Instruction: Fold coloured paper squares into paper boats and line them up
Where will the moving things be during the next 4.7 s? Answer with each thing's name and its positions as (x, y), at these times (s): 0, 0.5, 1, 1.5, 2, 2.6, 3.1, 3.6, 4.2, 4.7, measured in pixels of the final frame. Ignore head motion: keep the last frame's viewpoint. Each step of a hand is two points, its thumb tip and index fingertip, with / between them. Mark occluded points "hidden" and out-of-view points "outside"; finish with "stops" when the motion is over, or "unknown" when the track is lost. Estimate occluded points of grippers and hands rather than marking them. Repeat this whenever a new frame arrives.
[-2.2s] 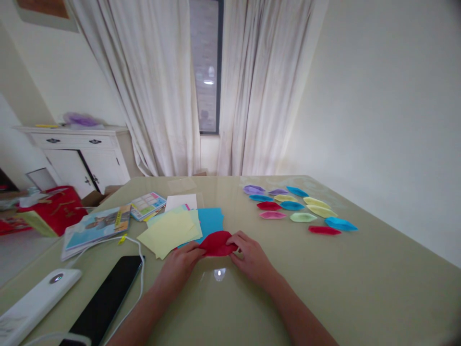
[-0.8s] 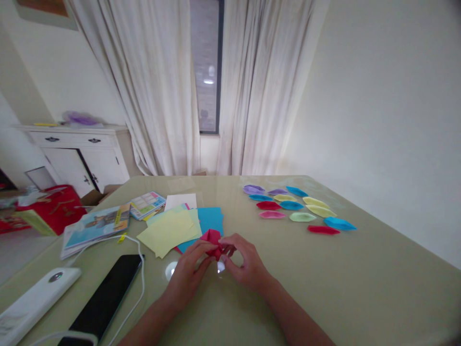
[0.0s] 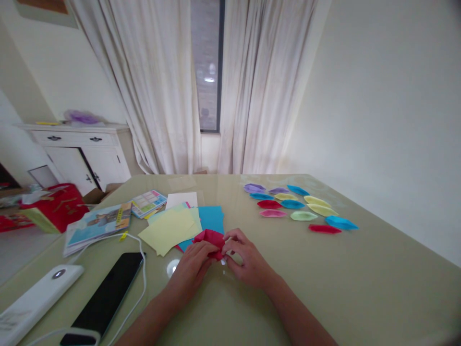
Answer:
red paper boat: (212, 241) (210, 242) (210, 242) (210, 240) (209, 241) (209, 246) (211, 257) stops
left hand: (211, 257)/(219, 254) (211, 257)/(218, 253) (210, 256)/(218, 250) (212, 254)/(216, 252) (212, 256)/(217, 255) (216, 253)/(216, 256) (210, 249)/(208, 265) (209, 249)/(212, 260) (210, 249)/(212, 262) (212, 250)/(216, 259)
right hand: (228, 259)/(222, 258) (226, 260)/(216, 261) (224, 261)/(216, 262) (230, 257)/(222, 255) (226, 257)/(220, 252) (226, 256)/(219, 254) (220, 259)/(216, 257) (214, 265)/(210, 263) (212, 262)/(212, 261) (214, 258)/(215, 251)

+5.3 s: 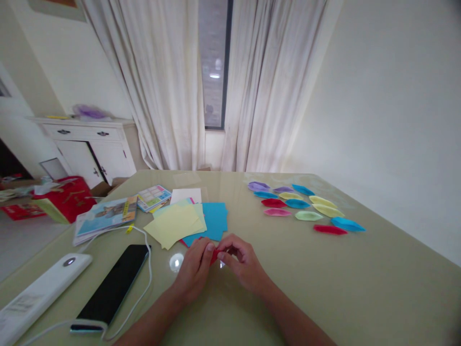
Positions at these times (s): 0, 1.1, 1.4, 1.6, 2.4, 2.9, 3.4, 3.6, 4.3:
left hand: (213, 244)/(213, 259) (215, 242)/(211, 260) (215, 241)/(213, 260) (214, 238)/(210, 260) (213, 238)/(209, 258) (211, 239)/(211, 259) (209, 248)/(214, 257) (210, 256)/(218, 253) (221, 261)/(215, 254)
right hand: (218, 253)/(218, 254) (219, 254)/(219, 255) (218, 254)/(219, 255) (219, 252)/(220, 253) (221, 249)/(224, 253) (215, 265)/(214, 263) (215, 269)/(216, 266) (215, 269)/(215, 266) (220, 262)/(219, 262)

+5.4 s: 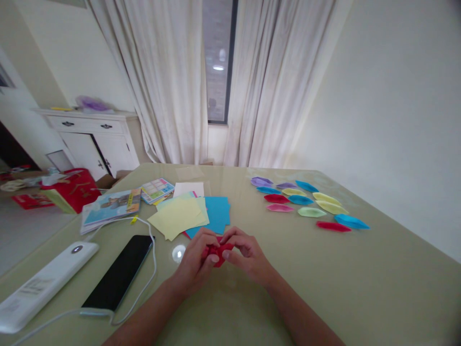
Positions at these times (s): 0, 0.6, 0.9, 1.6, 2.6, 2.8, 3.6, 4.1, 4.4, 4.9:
left hand: (216, 256)/(218, 249) (222, 251)/(220, 249) (219, 247)/(221, 246) (219, 238)/(221, 245) (218, 238)/(220, 250) (222, 242)/(224, 249) (221, 240)/(218, 258) (221, 239)/(216, 258) (221, 239)/(223, 247) (219, 234)/(216, 251)
right hand: (223, 254)/(221, 254) (219, 255)/(220, 258) (223, 250)/(221, 255) (224, 248)/(224, 247) (226, 241)/(225, 244) stops

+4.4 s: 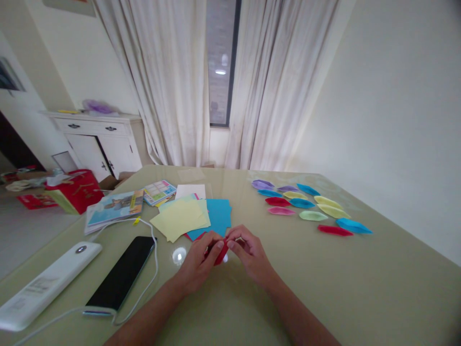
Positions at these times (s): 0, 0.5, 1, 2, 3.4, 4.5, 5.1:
red paper boat: (221, 252) (221, 249) (221, 253) (216, 244) (226, 221) (229, 228) (228, 234)
left hand: (222, 242)/(224, 250) (220, 237)/(217, 254) (222, 239)/(221, 255) (222, 241)/(217, 250) (209, 229)/(210, 213) (210, 234)/(216, 230) (218, 242)/(220, 240)
right hand: (229, 242)/(228, 245) (228, 244)/(227, 248) (227, 245)/(227, 250) (220, 254)/(224, 251) (244, 231)/(246, 232) (243, 230)/(241, 235) (239, 235)/(239, 238)

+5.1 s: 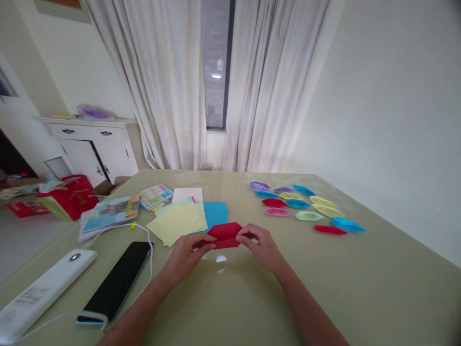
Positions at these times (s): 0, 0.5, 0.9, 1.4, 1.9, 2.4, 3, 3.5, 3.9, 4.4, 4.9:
left hand: (215, 244)/(217, 242) (215, 249)/(218, 251) (212, 252)/(219, 255) (213, 249)/(220, 252) (208, 246)/(216, 248) (221, 261)/(233, 243) (208, 243)/(215, 244) (210, 237)/(211, 248) (213, 236)/(214, 249) (213, 239)/(216, 247) (213, 240)/(215, 247)
right hand: (236, 236)/(236, 239) (230, 246)/(232, 251) (228, 250)/(227, 257) (232, 244)/(231, 247) (235, 241)/(231, 236) (225, 254)/(220, 238) (237, 241)/(231, 242) (236, 235)/(231, 241) (236, 236)/(228, 243) (234, 236)/(230, 248) (231, 240)/(230, 244)

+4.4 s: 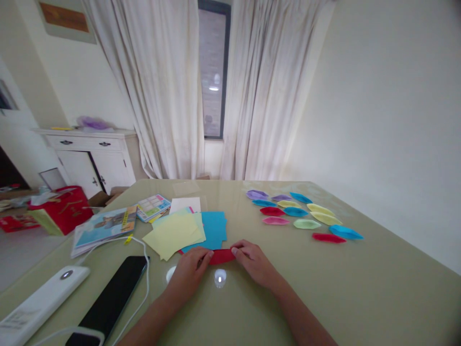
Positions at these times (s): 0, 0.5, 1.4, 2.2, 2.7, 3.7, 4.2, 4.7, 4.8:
left hand: (211, 252)/(214, 260) (211, 252)/(213, 260) (209, 257)/(214, 259) (211, 259)/(216, 261) (212, 258)/(219, 256) (209, 267)/(214, 265) (210, 257)/(214, 256) stops
right hand: (233, 248)/(228, 260) (230, 252)/(229, 256) (231, 254)/(229, 255) (231, 256)/(225, 256) (233, 262)/(223, 250) (235, 261)/(228, 255) (236, 258)/(228, 251) (230, 255)/(228, 255) (229, 253)/(229, 257)

